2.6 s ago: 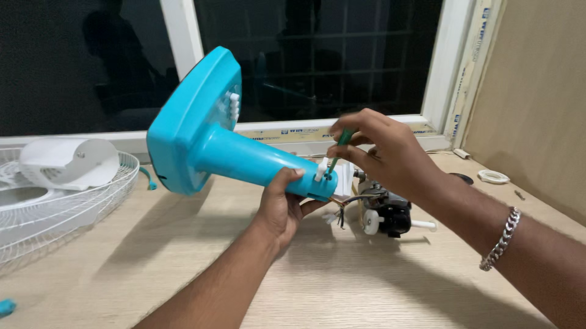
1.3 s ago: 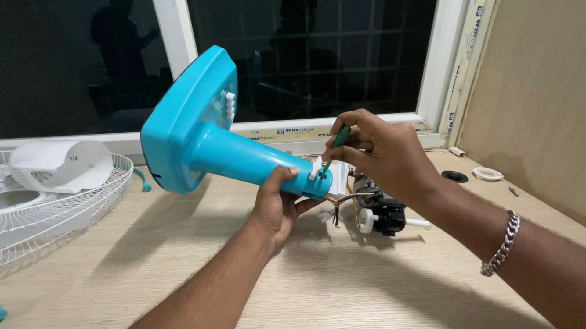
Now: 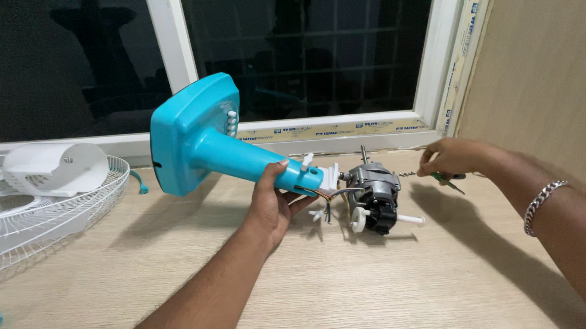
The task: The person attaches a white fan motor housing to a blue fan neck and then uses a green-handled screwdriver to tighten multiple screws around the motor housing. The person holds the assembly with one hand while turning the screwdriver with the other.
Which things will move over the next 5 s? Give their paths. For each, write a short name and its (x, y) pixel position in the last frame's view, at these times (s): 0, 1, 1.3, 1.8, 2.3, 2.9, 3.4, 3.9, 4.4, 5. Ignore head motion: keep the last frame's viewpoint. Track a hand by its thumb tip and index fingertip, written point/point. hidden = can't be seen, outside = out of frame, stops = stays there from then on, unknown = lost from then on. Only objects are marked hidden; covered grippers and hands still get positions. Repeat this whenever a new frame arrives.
blue fan base and neck: (218, 148) (221, 148) (206, 149) (188, 143) (183, 140) (161, 162) (162, 147) (161, 147) (196, 134) (208, 140)
metal fan motor: (373, 196) (374, 203) (375, 199) (376, 195) (378, 175) (372, 167) (361, 181) (363, 187) (372, 192) (383, 191)
green-handled screwdriver: (446, 182) hidden hidden hidden hidden hidden (451, 203) stops
left hand: (284, 162)/(295, 166) (278, 163)/(290, 167) (277, 167)/(289, 158) (276, 173)/(281, 150) (269, 160)/(274, 150) (260, 157)/(273, 152) (270, 181)/(275, 160) (268, 186)/(276, 163) (271, 170)/(265, 159) (275, 167)/(268, 161)
right hand: (418, 173)/(424, 170) (373, 169)/(365, 187) (378, 159)/(363, 169) (374, 141)/(361, 157) (386, 128)/(367, 141) (386, 136)/(369, 141) (375, 161)/(364, 162) (376, 168)/(362, 176) (378, 138)/(363, 157) (387, 139)/(361, 145)

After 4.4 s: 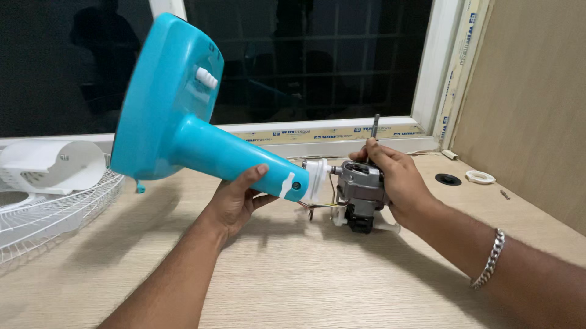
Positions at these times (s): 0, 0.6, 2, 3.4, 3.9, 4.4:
blue fan base and neck: (190, 133) (202, 139) (160, 162) (172, 182) stops
metal fan motor: (361, 190) (366, 192) (333, 177) (338, 182) (336, 180) (336, 177)
left hand: (265, 170)/(260, 159) (269, 168)/(263, 162) (222, 157)/(229, 173) (346, 211)/(328, 160) (299, 67)/(298, 38) (60, 206)/(53, 187)
right hand: (372, 141)/(357, 159) (380, 142)/(355, 147) (344, 180)/(333, 164) (349, 181)/(343, 166) (344, 182)/(336, 169) (350, 174)/(342, 164)

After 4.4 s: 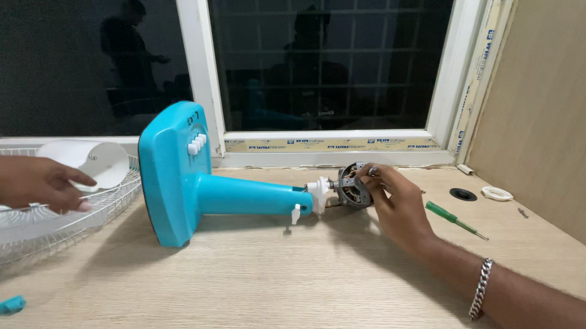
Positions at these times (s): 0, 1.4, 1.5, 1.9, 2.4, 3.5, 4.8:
blue fan base and neck: (197, 183) (197, 183) (197, 183) (197, 183) (197, 183) (197, 183) (183, 183)
white domed motor cover: (87, 163) (31, 215) (24, 224) (69, 222) stops
white perforated motor housing disc: hidden (96, 208) (96, 208) (94, 209) (69, 110) (369, 177) (364, 186)
left hand: (92, 202)/(85, 184) (53, 229)/(72, 206) (53, 222)/(72, 195) (72, 227)/(82, 200) (83, 142)/(70, 127) (374, 216)/(356, 152) (334, 215)/(320, 179)
right hand: (368, 184)/(360, 173) (369, 185)/(361, 174) (369, 185)/(360, 174) (369, 183)/(360, 173) (366, 181)/(362, 171) (376, 185)/(376, 172) (415, 150)/(403, 136)

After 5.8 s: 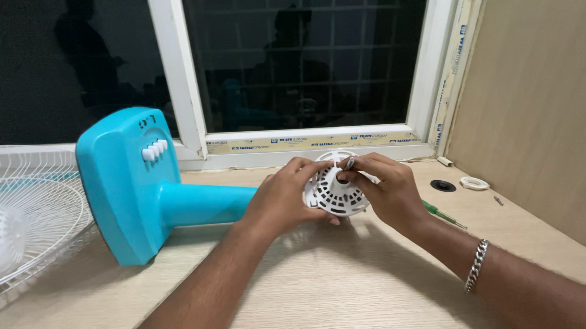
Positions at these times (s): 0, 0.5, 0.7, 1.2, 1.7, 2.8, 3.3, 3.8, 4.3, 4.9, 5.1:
left hand: (337, 234)/(326, 166) (357, 201)/(346, 166) (353, 193)/(347, 175) (355, 199)/(345, 179) (350, 195)/(342, 172) (334, 183)/(342, 178) (341, 185)/(339, 178) (336, 183)/(337, 175) (339, 182)/(337, 177) (345, 185)/(335, 177) (344, 183)/(336, 177)
right hand: (348, 179)/(342, 166) (347, 181)/(344, 168) (348, 181)/(345, 167) (349, 181)/(347, 171) (349, 177)/(345, 167) (347, 178)/(342, 171) (347, 179)/(343, 172) (346, 179)/(341, 171) (346, 178)/(341, 171) (407, 168)/(407, 167) (430, 179)/(426, 180)

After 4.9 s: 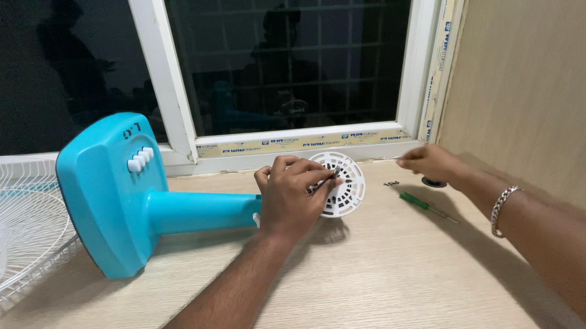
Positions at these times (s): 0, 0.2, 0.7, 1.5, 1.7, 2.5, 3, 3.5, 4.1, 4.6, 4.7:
small metal screw: (396, 183) (396, 183) (396, 183) hidden hidden (366, 143) hidden hidden (355, 135) (346, 136) (344, 137)
right hand: (399, 165)/(399, 164) (422, 175)/(418, 176) (405, 183)/(398, 179) (402, 183)/(406, 182) (404, 181)/(407, 183) (368, 139)/(363, 144) (346, 166)/(343, 156) (347, 162)/(344, 157) (360, 137)/(352, 131) (352, 136)/(344, 136) (352, 138)/(342, 135)

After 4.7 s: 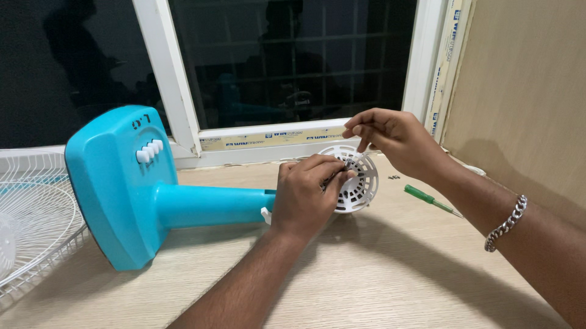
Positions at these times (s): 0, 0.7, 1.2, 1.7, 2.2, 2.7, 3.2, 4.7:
small metal screw: (353, 130) (348, 135) (347, 141) hidden hidden hidden hidden hidden
right hand: (361, 130)/(350, 128) (353, 138)/(349, 133) (354, 145)/(345, 139) (349, 163)/(340, 156) (352, 166)/(342, 159) (350, 167)/(344, 160) (349, 171)/(343, 160) (348, 162)/(342, 153)

